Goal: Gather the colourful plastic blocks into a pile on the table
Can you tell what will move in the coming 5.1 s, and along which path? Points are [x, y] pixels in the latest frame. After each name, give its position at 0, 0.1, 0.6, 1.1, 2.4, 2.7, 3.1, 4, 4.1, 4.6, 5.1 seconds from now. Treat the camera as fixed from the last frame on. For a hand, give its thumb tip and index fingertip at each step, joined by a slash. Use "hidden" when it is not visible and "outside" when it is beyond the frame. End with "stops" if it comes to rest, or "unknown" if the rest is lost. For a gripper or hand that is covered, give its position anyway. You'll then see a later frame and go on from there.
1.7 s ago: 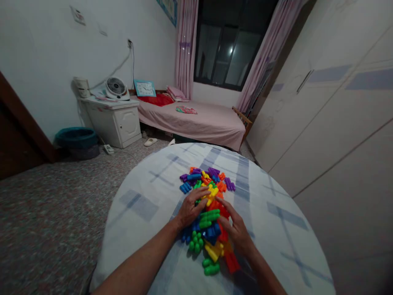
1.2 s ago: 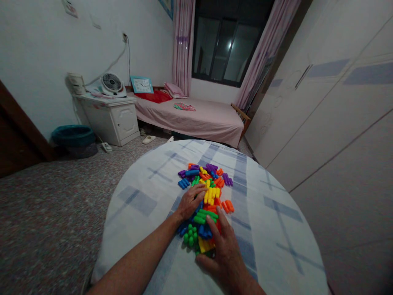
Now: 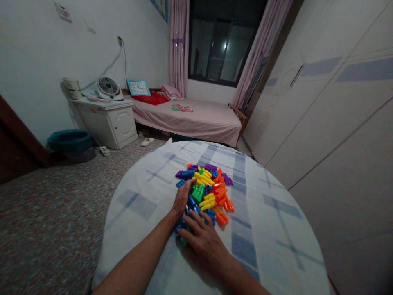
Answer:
left hand: [189, 181]/[197, 180] [188, 180]/[197, 180] [194, 183]/[198, 180] [198, 186]/[201, 182] [183, 248]/[188, 203] [195, 227]/[197, 192] [203, 197]/[208, 183] [204, 163]/[203, 169] [205, 166]/[203, 171] [191, 194]/[192, 177] [191, 225]/[196, 190]
right hand: [184, 247]/[178, 234] [188, 233]/[183, 226] [210, 186]/[206, 181] [248, 208]/[251, 199] [225, 197]/[228, 189] stops

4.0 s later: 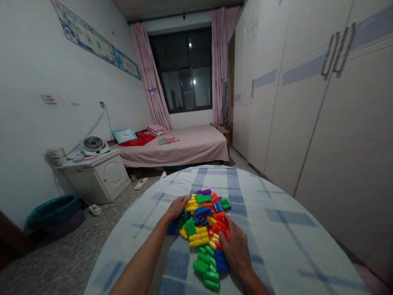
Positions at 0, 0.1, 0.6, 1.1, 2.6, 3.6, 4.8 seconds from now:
pile of colourful plastic blocks: [205, 228] [206, 228] [204, 231] [204, 233] [206, 219] [206, 230] [208, 222]
left hand: [191, 195]/[193, 201] [192, 199]/[194, 204] [182, 240]/[181, 216] [191, 287]/[187, 232] [212, 262]/[211, 229] [185, 216]/[186, 210] [212, 251]/[216, 239]

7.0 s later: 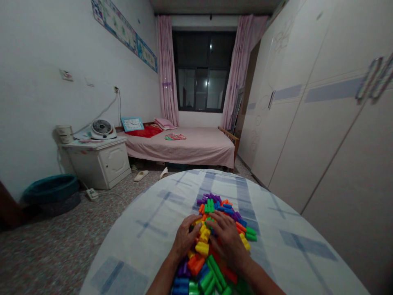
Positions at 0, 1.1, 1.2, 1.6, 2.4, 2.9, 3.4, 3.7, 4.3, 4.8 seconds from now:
pile of colourful plastic blocks: [209, 242] [211, 246] [215, 247] [214, 250] [222, 260] [218, 263] [224, 266] [225, 248] [219, 247] [220, 254]
left hand: [200, 223]/[203, 218] [197, 219]/[199, 213] [197, 219]/[199, 213] [200, 221]/[202, 215] [215, 228]/[219, 216] [205, 223]/[209, 218] [242, 251]/[243, 233] outside/[249, 256] outside/[228, 267] [221, 224]/[212, 204]
right hand: [214, 234]/[206, 222] [232, 224]/[229, 213] [245, 225]/[242, 216] [234, 228]/[231, 218] [232, 230]/[227, 220] stops

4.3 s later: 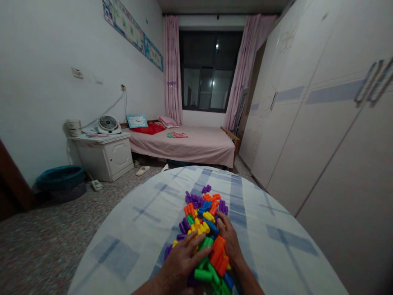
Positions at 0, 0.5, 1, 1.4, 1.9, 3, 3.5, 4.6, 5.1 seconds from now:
pile of colourful plastic blocks: [205, 234] [205, 240] [202, 232] [201, 233] [208, 233] [212, 231] [205, 234] [207, 224] [202, 230]
left hand: [203, 285]/[209, 249] [208, 213]/[203, 196] [209, 195]/[207, 194] [212, 203]/[210, 205] [224, 201]/[219, 195] [228, 201]/[223, 198] [214, 220]/[214, 217] [212, 236]/[216, 219] [218, 281]/[227, 270]
right hand: [218, 220]/[215, 213] [219, 219]/[216, 213] [221, 218]/[217, 213] [223, 217]/[218, 215] [231, 216]/[223, 216] [231, 216]/[223, 216] [229, 216]/[226, 210] [226, 216]/[220, 214] [226, 216]/[220, 214]

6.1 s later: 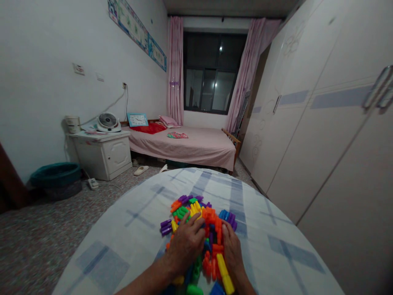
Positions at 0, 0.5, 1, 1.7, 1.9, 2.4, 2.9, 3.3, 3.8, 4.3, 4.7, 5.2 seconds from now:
pile of colourful plastic blocks: [203, 239] [195, 244] [194, 244] [198, 236] [198, 236] [194, 234] [195, 229] [196, 232] stops

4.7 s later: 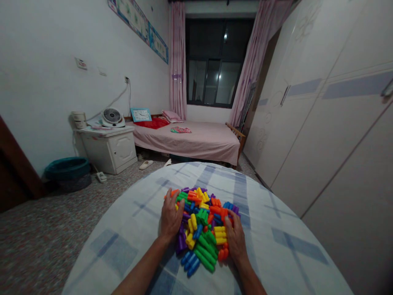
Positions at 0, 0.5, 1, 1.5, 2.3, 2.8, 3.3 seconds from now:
left hand: [183, 202]/[181, 192] [185, 208]/[187, 200] [182, 206]/[186, 204] [187, 208]/[187, 201] [183, 204]/[186, 205] [184, 204]/[186, 201] [184, 205]/[187, 204]

